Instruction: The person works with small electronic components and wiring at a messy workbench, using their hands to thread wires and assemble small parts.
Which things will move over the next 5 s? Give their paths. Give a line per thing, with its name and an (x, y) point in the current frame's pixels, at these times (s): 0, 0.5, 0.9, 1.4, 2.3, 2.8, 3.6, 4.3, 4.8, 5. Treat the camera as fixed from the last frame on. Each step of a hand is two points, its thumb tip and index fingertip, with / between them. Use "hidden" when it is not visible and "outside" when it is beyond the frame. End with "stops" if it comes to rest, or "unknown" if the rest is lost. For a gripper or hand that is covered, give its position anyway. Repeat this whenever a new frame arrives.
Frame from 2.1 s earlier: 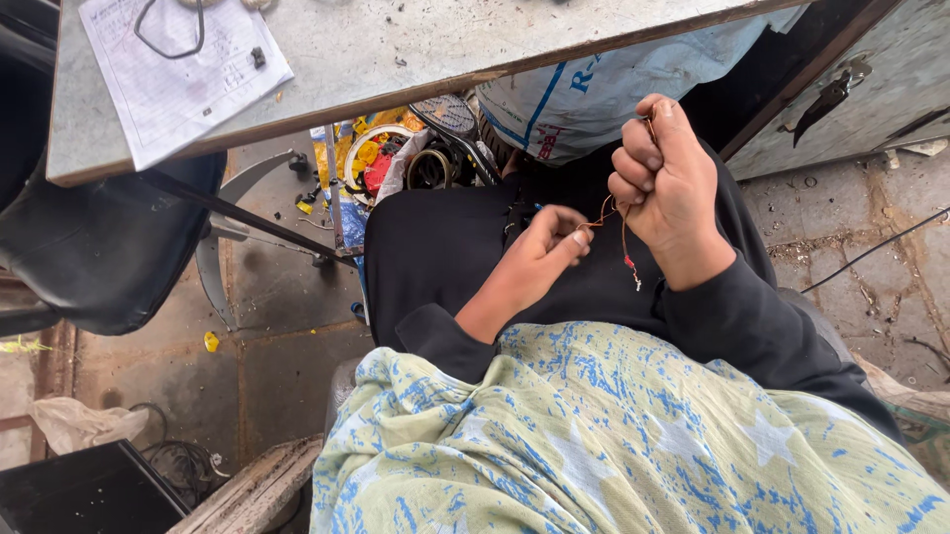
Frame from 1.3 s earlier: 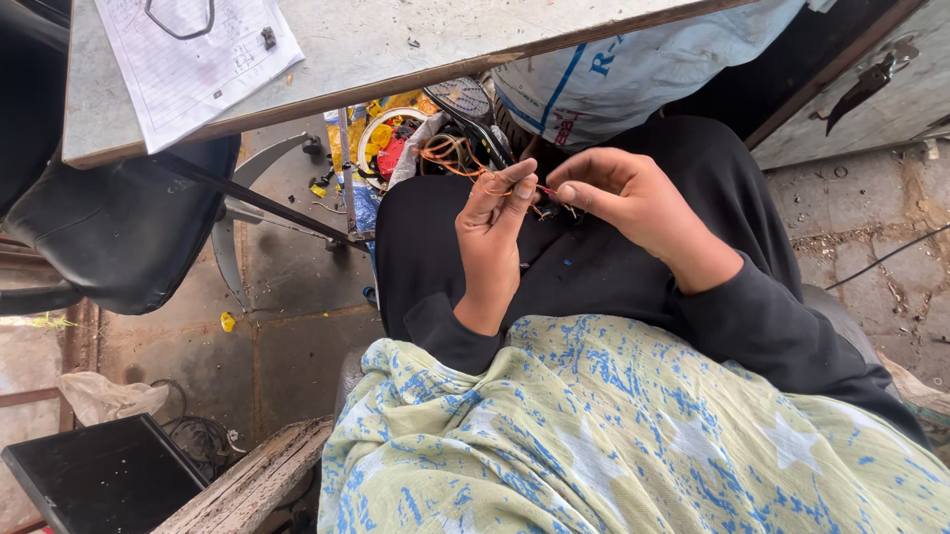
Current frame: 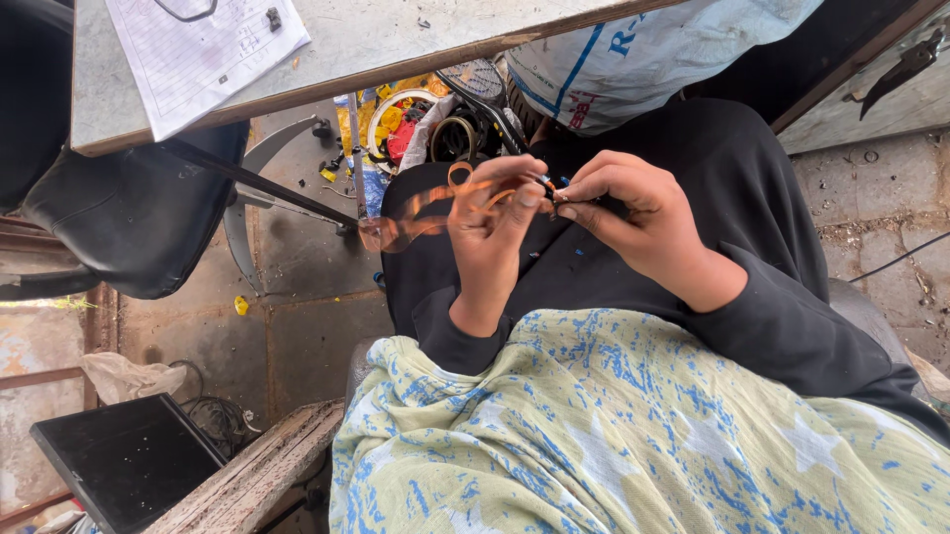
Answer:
thin copper wire strand: (442, 205) (476, 236) (518, 201) (535, 203) (686, 129) (781, 82) (651, 63) outside hidden hidden
left hand: (530, 192)/(526, 166) (550, 196)/(541, 183) (484, 190)/(440, 136) (552, 187)/(574, 177) (569, 185)/(599, 152) (570, 305)/(577, 290) (553, 270)/(589, 285) (464, 157)/(516, 169) (417, 186)/(421, 170) (389, 153)/(392, 140)
right hand: (567, 211)/(568, 200) (552, 217)/(545, 181) (573, 191)/(554, 172) (550, 220)/(539, 199) (589, 154)/(583, 131) outside/(789, 48) (671, 43)/outside outside outside outside

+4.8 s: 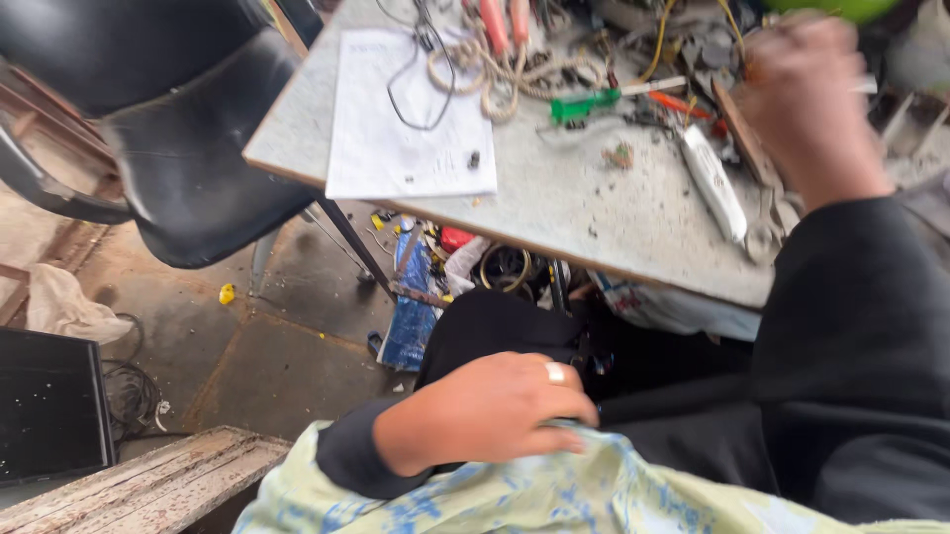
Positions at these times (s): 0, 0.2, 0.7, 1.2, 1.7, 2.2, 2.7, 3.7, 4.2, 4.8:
tangle of olive cloth and grey cables: outside outside outside outside outside (624, 4) (664, 4) stops
small black coil component: hidden hidden hidden hidden hidden hidden hidden (776, 45) (780, 76) (767, 79)
left hand: (578, 452)/(580, 424) (560, 394)/(561, 372) (653, 300)/(653, 279) outside (643, 16)/outside (685, 19)/outside outside (765, 51)/(778, 5) (764, 82)/(784, 54) (752, 74)/(760, 56)
right hand: (728, 100)/(746, 49) (633, 175)/(620, 144) (802, 63)/(798, 45) (694, 120)/(687, 102) (678, 135)/(672, 112) (682, 133)/(674, 112) (683, 136)/(677, 117) (773, 94)/(791, 46) (800, 88)/(799, 72) (773, 96)/(784, 65)

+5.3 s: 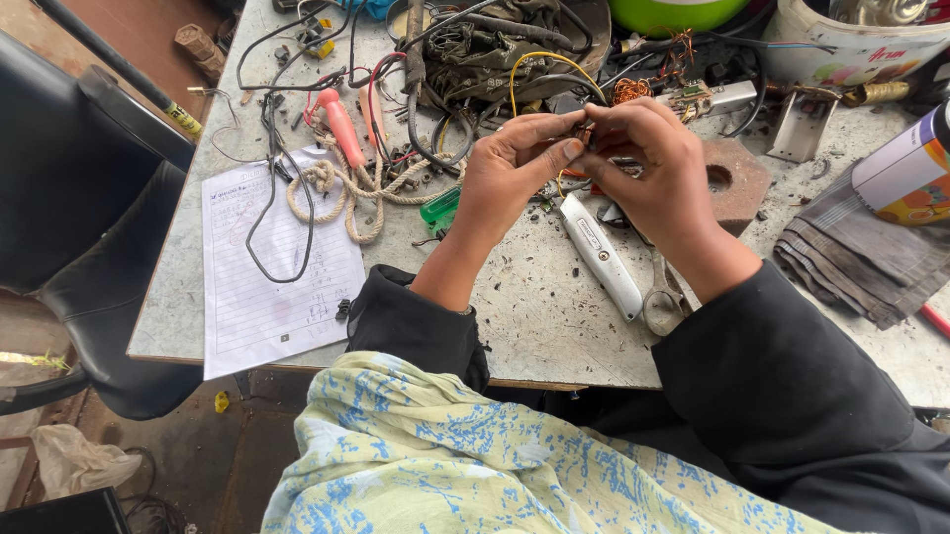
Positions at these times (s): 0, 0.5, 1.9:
small black coil component: (583, 132) (591, 145) (606, 152)
left hand: (572, 148)/(581, 118) (584, 157)/(592, 129) (593, 172)/(598, 137)
right hand: (584, 159)/(591, 112) (590, 163)/(597, 135) (634, 151)/(622, 138)

